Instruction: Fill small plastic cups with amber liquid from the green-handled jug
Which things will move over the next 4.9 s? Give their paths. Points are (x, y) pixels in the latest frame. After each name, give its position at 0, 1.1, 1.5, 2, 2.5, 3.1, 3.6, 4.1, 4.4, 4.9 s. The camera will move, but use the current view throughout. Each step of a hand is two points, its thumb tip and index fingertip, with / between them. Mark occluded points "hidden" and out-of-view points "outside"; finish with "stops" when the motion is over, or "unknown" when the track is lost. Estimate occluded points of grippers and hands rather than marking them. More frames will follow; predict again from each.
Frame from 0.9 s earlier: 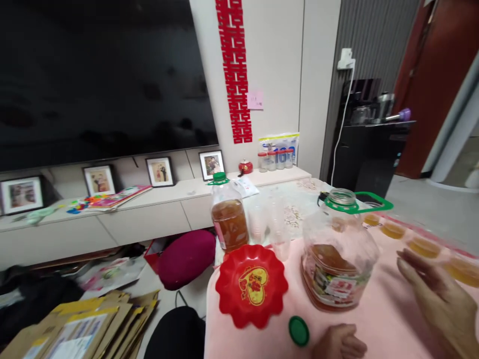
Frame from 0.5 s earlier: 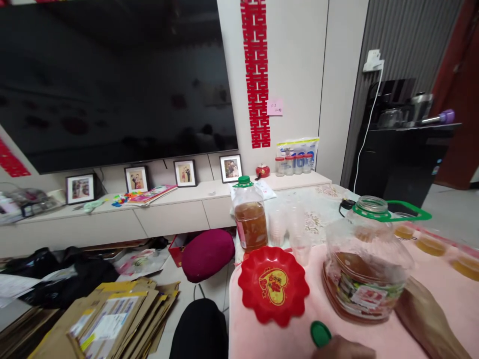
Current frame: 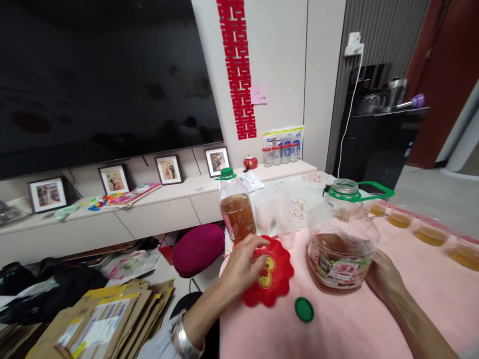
small clear plastic cup: (287, 235) (287, 235) (288, 233) (288, 234) (290, 233) (290, 232) (282, 218) (261, 254) (260, 254) (248, 249)
left hand: (262, 256)/(271, 246) (283, 239)/(281, 238) (284, 237)/(282, 235) (283, 234)/(283, 235) (285, 237)/(283, 234) (283, 231)/(286, 231) (274, 225)/(276, 225) (253, 257)/(254, 261) (254, 260)/(259, 251) (293, 284)/(287, 244)

